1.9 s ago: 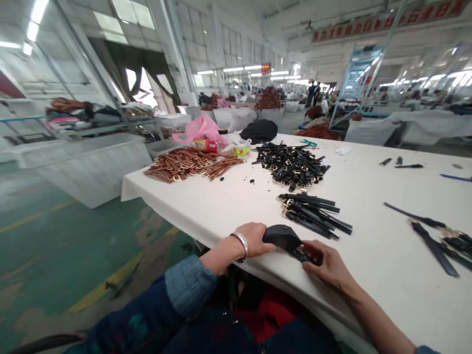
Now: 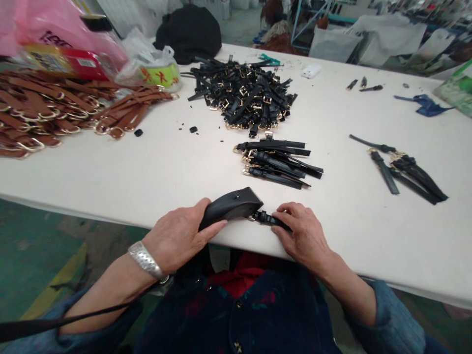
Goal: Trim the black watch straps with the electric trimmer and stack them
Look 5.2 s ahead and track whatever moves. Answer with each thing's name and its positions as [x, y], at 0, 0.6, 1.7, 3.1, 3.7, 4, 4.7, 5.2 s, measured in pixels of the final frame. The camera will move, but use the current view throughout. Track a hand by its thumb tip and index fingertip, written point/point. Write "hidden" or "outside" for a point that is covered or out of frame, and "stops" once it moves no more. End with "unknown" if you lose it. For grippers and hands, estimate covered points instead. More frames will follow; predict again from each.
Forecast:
black electric trimmer: [231, 206] hidden [243, 224] [235, 227] [231, 222] [241, 230] [239, 231] [227, 218]
black strap with gold buckle: [274, 221] [276, 232] [285, 231] [283, 231] [283, 230] [284, 231] [284, 231] [275, 231]
right hand: [277, 227]/[272, 218] [278, 239]/[268, 235] [276, 238]/[274, 228] [277, 238]/[275, 229] [278, 238]/[276, 230] stops

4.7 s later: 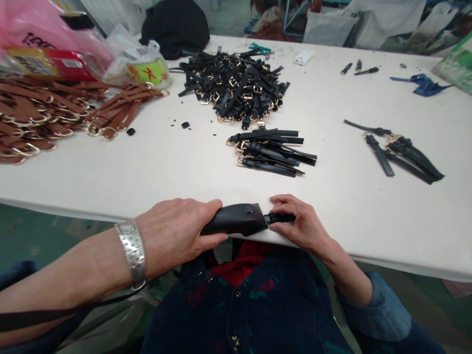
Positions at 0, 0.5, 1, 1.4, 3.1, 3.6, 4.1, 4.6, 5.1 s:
black electric trimmer: [232, 219] [221, 208] [245, 209] [214, 224] hidden hidden [182, 208] [209, 203] [215, 204]
black strap with gold buckle: [279, 217] [270, 219] [281, 218] [272, 219] [410, 143] hidden hidden hidden hidden
black strap with gold buckle: hidden hidden hidden hidden hidden [269, 161] [257, 199] [258, 199] [261, 201]
left hand: [225, 233]/[214, 224] [215, 224]/[202, 216] [238, 223]/[226, 214] [204, 241]/[194, 231] unknown
right hand: [274, 225]/[270, 217] [277, 225]/[269, 217] [277, 225]/[269, 217] [276, 226]/[269, 217] [380, 143]/[383, 135] [271, 161]/[268, 162] [266, 205]/[260, 208] [250, 207]/[251, 199] unknown

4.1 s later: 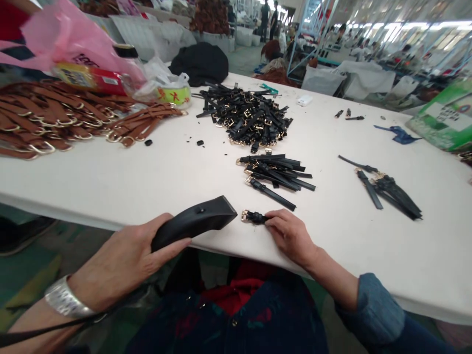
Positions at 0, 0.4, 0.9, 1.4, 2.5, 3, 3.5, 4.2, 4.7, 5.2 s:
black electric trimmer: [194, 221] [219, 219] [226, 219] [227, 219] [218, 217] [232, 211] [234, 208] [225, 212] [228, 202] [228, 208]
black strap with gold buckle: [263, 218] [263, 219] [265, 222] [267, 224] [262, 220] [266, 222] [268, 219] [268, 220] [272, 220] [273, 219]
left hand: [184, 239]/[176, 239] [209, 235]/[198, 229] [219, 237]/[209, 224] [218, 234]/[210, 222] [212, 231]/[200, 224] [224, 224]/[212, 217] [227, 219]/[215, 210] [217, 223]/[206, 217] [222, 213]/[210, 209] [221, 220]/[211, 213]
right hand: [271, 225]/[265, 227] [255, 226]/[256, 218] unknown

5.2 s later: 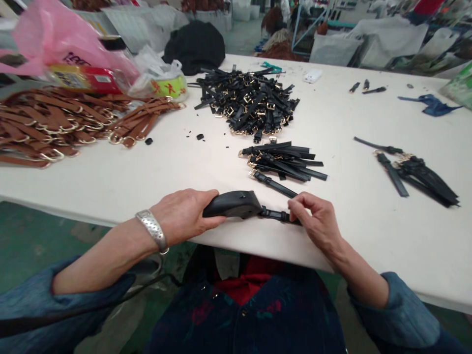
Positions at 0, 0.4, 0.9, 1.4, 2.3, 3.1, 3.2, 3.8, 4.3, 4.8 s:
black electric trimmer: [232, 205] [239, 209] [259, 208] [260, 211] [259, 206] [251, 193] [241, 192] [242, 201] [229, 212] [255, 213]
black strap with gold buckle: [280, 215] [286, 217] [292, 215] [292, 216] [292, 215] [280, 216] [278, 215] [280, 216] [283, 216] [289, 217]
left hand: [224, 218]/[215, 210] [228, 224]/[215, 214] [251, 219]/[240, 207] [249, 226]/[240, 213] [254, 217]/[241, 206] [245, 206]/[232, 198] [236, 205]/[223, 198] [234, 213]/[221, 205] [221, 229]/[208, 219] [243, 226]/[235, 215]
right hand: [290, 203]/[290, 210] [284, 223]/[280, 214] [285, 221]/[282, 208] [286, 221]/[281, 214] [286, 220]/[282, 214] [286, 221]/[282, 214] [286, 222]/[282, 214] [279, 221]/[275, 213] [285, 224]/[275, 212] [290, 224]/[276, 212]

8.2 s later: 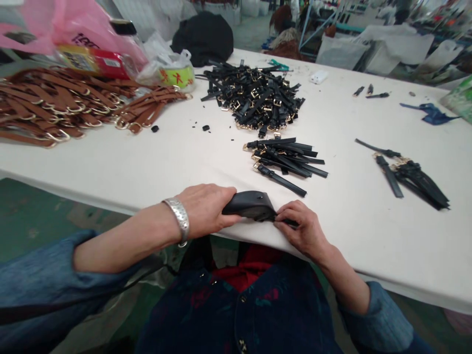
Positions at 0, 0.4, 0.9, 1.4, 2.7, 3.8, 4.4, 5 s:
black electric trimmer: [248, 205] [234, 202] [259, 204] [231, 209] [201, 196] [231, 210] [252, 208] [242, 208]
black strap with gold buckle: [284, 220] [278, 217] [287, 220] [277, 216] hidden [403, 182] stops
black strap with gold buckle: [280, 180] [280, 180] [280, 180] [280, 180] [280, 180] [275, 212] [281, 214] [279, 214]
left hand: [238, 217]/[227, 208] [227, 216]/[215, 208] [251, 214]/[240, 203] [223, 224]/[212, 214] [195, 211]/[184, 207] [223, 224]/[208, 218] [241, 222]/[232, 213] [231, 223]/[219, 212]
right hand: [278, 222]/[276, 225] [278, 222]/[279, 211] [281, 227]/[278, 204] [275, 222]/[273, 216] unknown

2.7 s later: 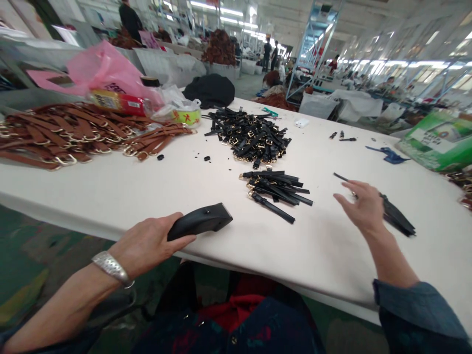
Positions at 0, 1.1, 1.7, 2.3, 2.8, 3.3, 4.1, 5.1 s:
black electric trimmer: [201, 221] [228, 235] [248, 233] [239, 233] [233, 230] [243, 226] [226, 242] [225, 241]
black strap with gold buckle: [272, 207] [269, 237] [275, 238] [273, 239] [272, 239] [276, 238] [271, 244] [271, 244]
left hand: [195, 235]/[183, 232] [220, 249]/[206, 243] [238, 247]/[230, 238] [228, 248]/[217, 237] [226, 245]/[212, 235] [236, 238]/[222, 230] [219, 257]/[205, 248] [217, 257]/[205, 249]

